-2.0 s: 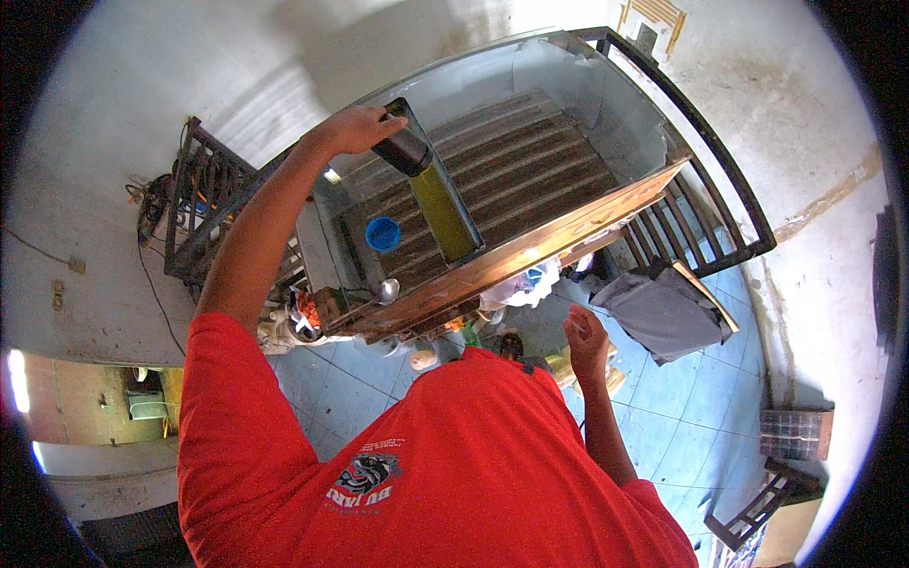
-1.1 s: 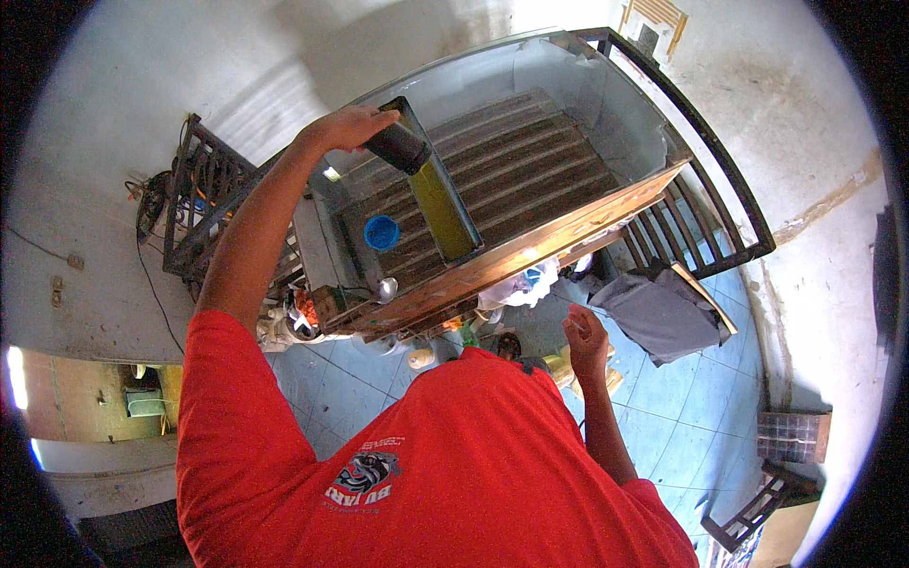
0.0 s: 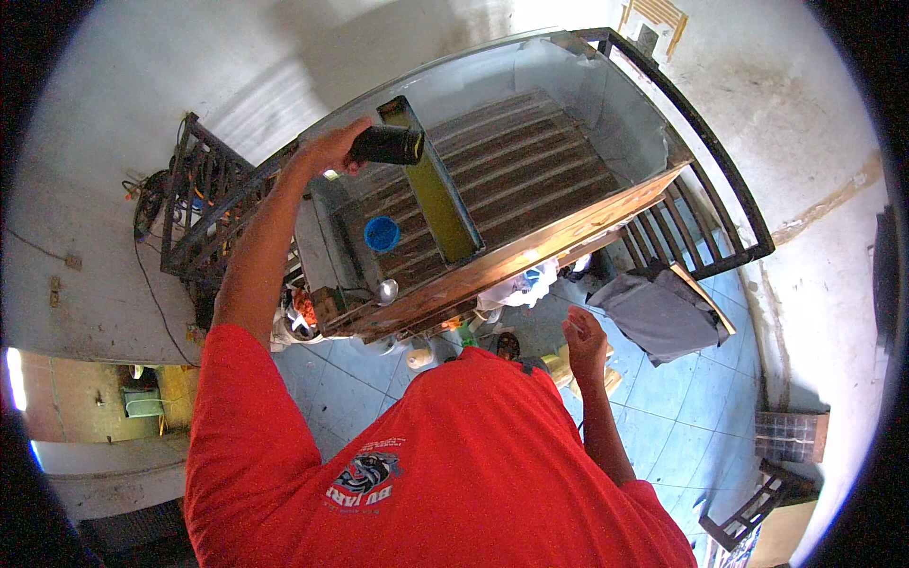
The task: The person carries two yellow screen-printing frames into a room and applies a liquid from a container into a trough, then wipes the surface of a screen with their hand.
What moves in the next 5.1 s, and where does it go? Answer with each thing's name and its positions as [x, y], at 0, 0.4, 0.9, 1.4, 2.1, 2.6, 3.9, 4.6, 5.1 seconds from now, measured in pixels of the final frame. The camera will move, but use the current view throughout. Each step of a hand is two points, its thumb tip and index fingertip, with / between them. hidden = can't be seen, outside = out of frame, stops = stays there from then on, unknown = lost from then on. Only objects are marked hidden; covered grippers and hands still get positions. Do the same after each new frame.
black cylindrical container: [386, 145] [362, 134] [426, 239] [517, 217] [664, 132] stops
left hand: [367, 125]/[369, 143] [339, 138]/[369, 145] [409, 244]/[446, 231] [376, 352]/[400, 320] [380, 423]/[379, 423] [399, 422]/[399, 425] [360, 456]/[361, 460] [382, 452]/[382, 445] [419, 471]/[419, 467]
right hand: [564, 325]/[571, 310] [563, 320]/[568, 306] [472, 285]/[485, 236] [509, 246]/[539, 208] [649, 145]/[672, 137] [667, 233]/[666, 240] [438, 433]/[443, 430] [502, 520]/[512, 516] outside

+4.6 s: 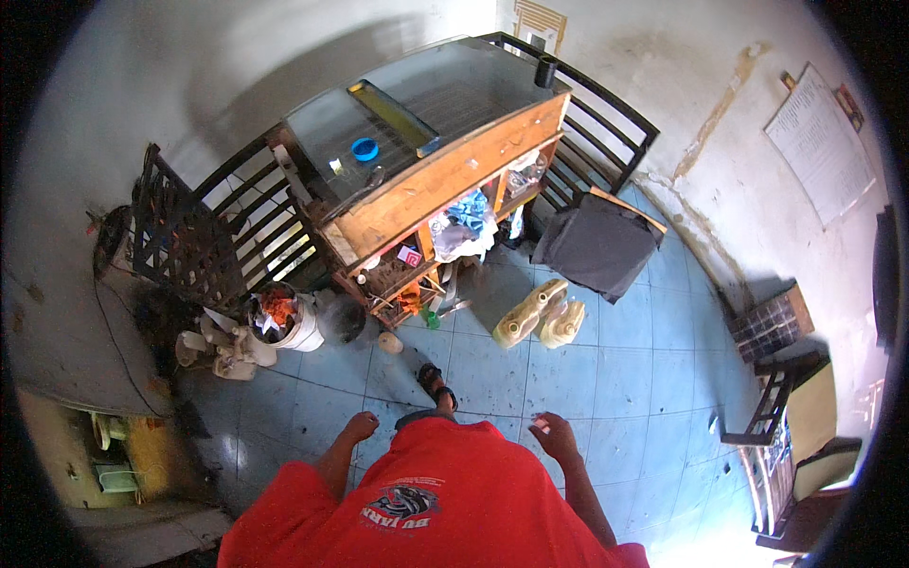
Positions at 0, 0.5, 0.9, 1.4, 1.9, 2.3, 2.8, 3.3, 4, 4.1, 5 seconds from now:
left hand: [379, 424]/[376, 419] [424, 426]/[422, 424] [421, 387]/[416, 388] [416, 350]/[413, 354] [419, 334]/[417, 333] [530, 318]/[526, 320] [638, 421]/[633, 413] [713, 412]/[710, 406] [738, 487]/[736, 484] [735, 480]/[733, 477] [774, 535]/[774, 533]
right hand: [531, 431]/[538, 426] [552, 536]/[551, 542] [565, 469]/[568, 469] [556, 449]/[559, 449] [562, 435]/[562, 438] [532, 506]/[527, 511] [582, 545]/[577, 547] [619, 561]/[613, 562] outside outside outside

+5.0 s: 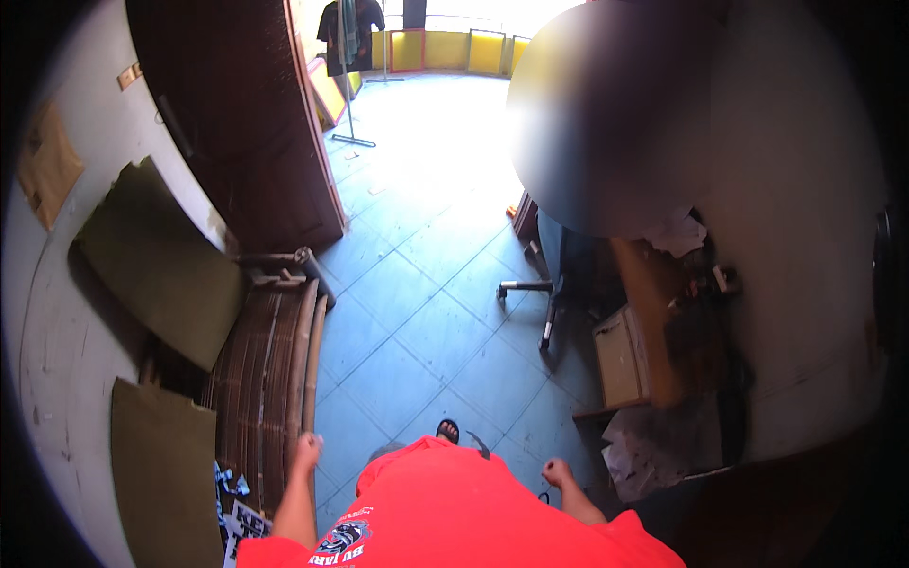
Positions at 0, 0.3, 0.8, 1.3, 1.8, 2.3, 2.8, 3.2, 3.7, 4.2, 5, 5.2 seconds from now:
gray mesh screen with silver frame: hidden hidden [577, 142] [577, 142] [577, 142] [577, 142] [580, 142] [578, 162] [570, 159] [552, 139] [564, 95] [567, 87]
left hand: [320, 440]/[318, 446] [358, 445]/[352, 452] [336, 188]/[334, 192] [368, 201]/[362, 206] [379, 126]/[374, 130] [425, 85]/[423, 88] [444, 82]/[441, 84] [502, 45]/[500, 46] [505, 64]/[501, 66] [506, 65]/[504, 67] [509, 59]/[507, 61] [515, 61]/[513, 64]
right hand: [542, 468]/[545, 469] [522, 321]/[524, 319] [495, 304]/[496, 304] [502, 171]/[502, 172] [482, 138]/[486, 140] [507, 122]/[511, 126] [552, 102]/[558, 105] [583, 119]/[592, 120] [577, 121]/[586, 123] [560, 105]/[562, 107] [572, 67]/[574, 68] [572, 60]/[573, 61]

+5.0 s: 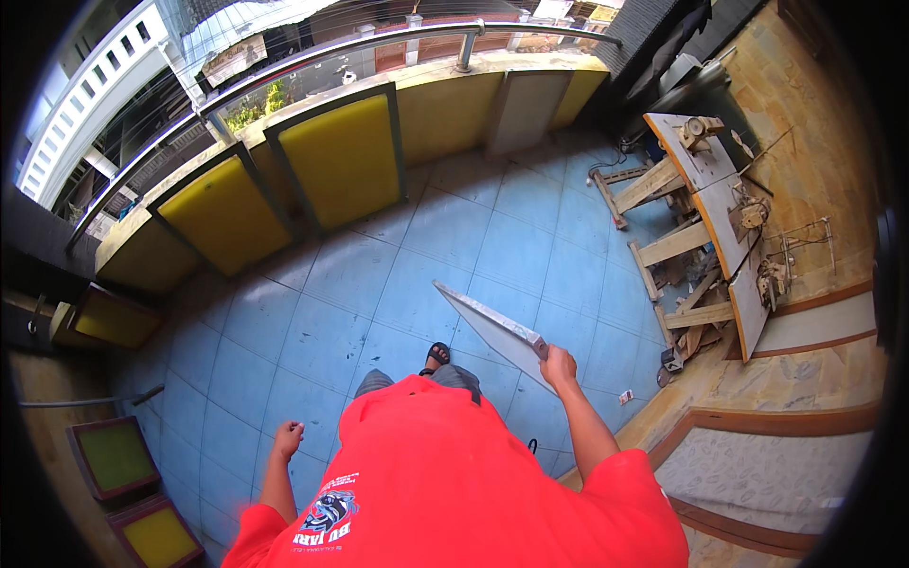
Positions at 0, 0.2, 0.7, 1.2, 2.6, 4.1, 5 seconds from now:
gray mesh screen with silver frame: [500, 335] [504, 270] [492, 179] [463, 153] [450, 134] hidden hidden
left hand: [303, 425]/[303, 427] [323, 423]/[323, 427] [323, 283]/[327, 287] [448, 317]/[448, 324] [499, 263]/[498, 269] [457, 372]/[458, 375] [338, 359]/[343, 362]
right hand: [542, 363]/[549, 357] [537, 256]/[539, 251] [474, 139]/[472, 140] [443, 107]/[443, 111] [416, 92]/[408, 82] [237, 159]/[234, 148] [266, 146]/[265, 140]

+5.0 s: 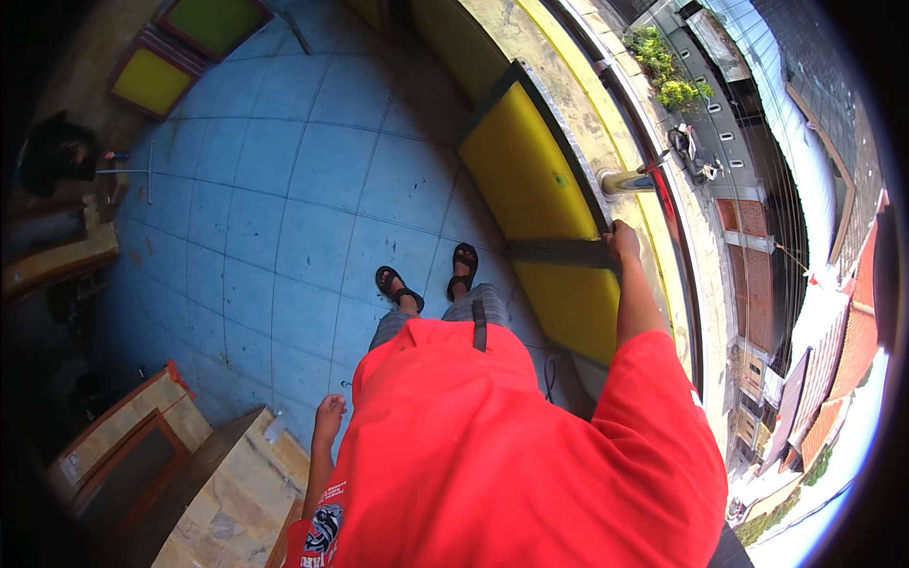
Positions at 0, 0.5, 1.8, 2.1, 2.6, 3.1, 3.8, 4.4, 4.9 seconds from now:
yellow screen with dark gray frame: [527, 169] [513, 170] hidden hidden hidden [489, 158] stops
yellow screen with red frame: [366, 11] [366, 11] outside outside outside [383, 21] [446, 57] [442, 58] [427, 54]
left hand: [341, 399]/[342, 396] [340, 369]/[344, 368] [250, 206]/[258, 212] [232, 192]/[239, 201] [235, 183]/[242, 194] [197, 211]/[201, 214] [212, 245]/[217, 250] [215, 250]/[223, 253] [224, 249]/[230, 255]
right hand: [605, 237]/[615, 231] [537, 174]/[551, 154] outside outside outside [399, 9]/[410, 6] [476, 49]/[488, 46] [483, 53]/[494, 41] [466, 64]/[483, 47]

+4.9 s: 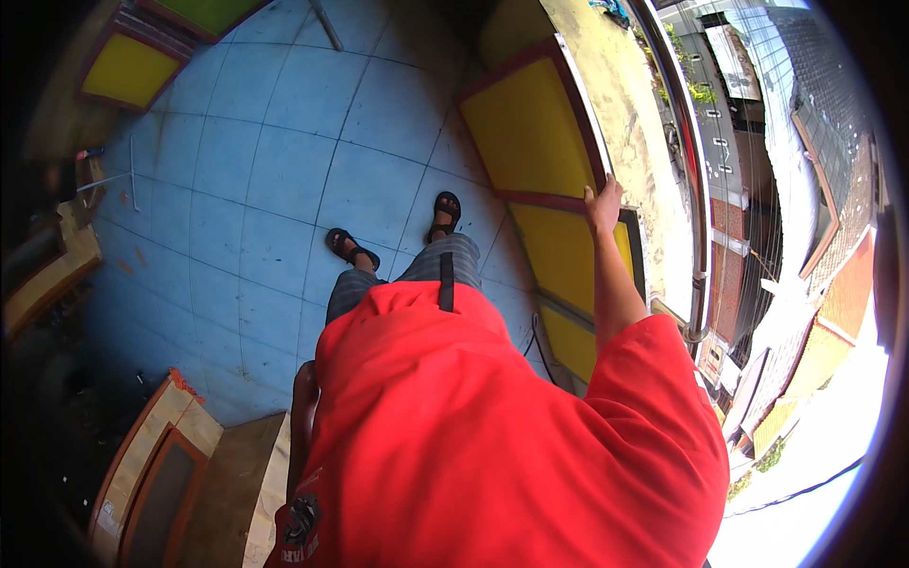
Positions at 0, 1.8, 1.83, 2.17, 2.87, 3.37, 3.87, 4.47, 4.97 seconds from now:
left hand: [316, 360]/[319, 359] [168, 379]/[175, 379] [158, 385]/[163, 386] [121, 405]/[123, 403] [111, 373]/[114, 375] [56, 372]/[56, 371] [63, 395]/[63, 397] [102, 406]/[103, 406] [110, 416]/[112, 416]
right hand: [587, 193]/[608, 179] [107, 309]/[107, 303] [106, 303]/[106, 296] [103, 266]/[102, 257] [71, 314]/[71, 315] [58, 380]/[63, 385] [67, 399]/[74, 403] [66, 402]/[71, 405] [76, 386]/[76, 384]

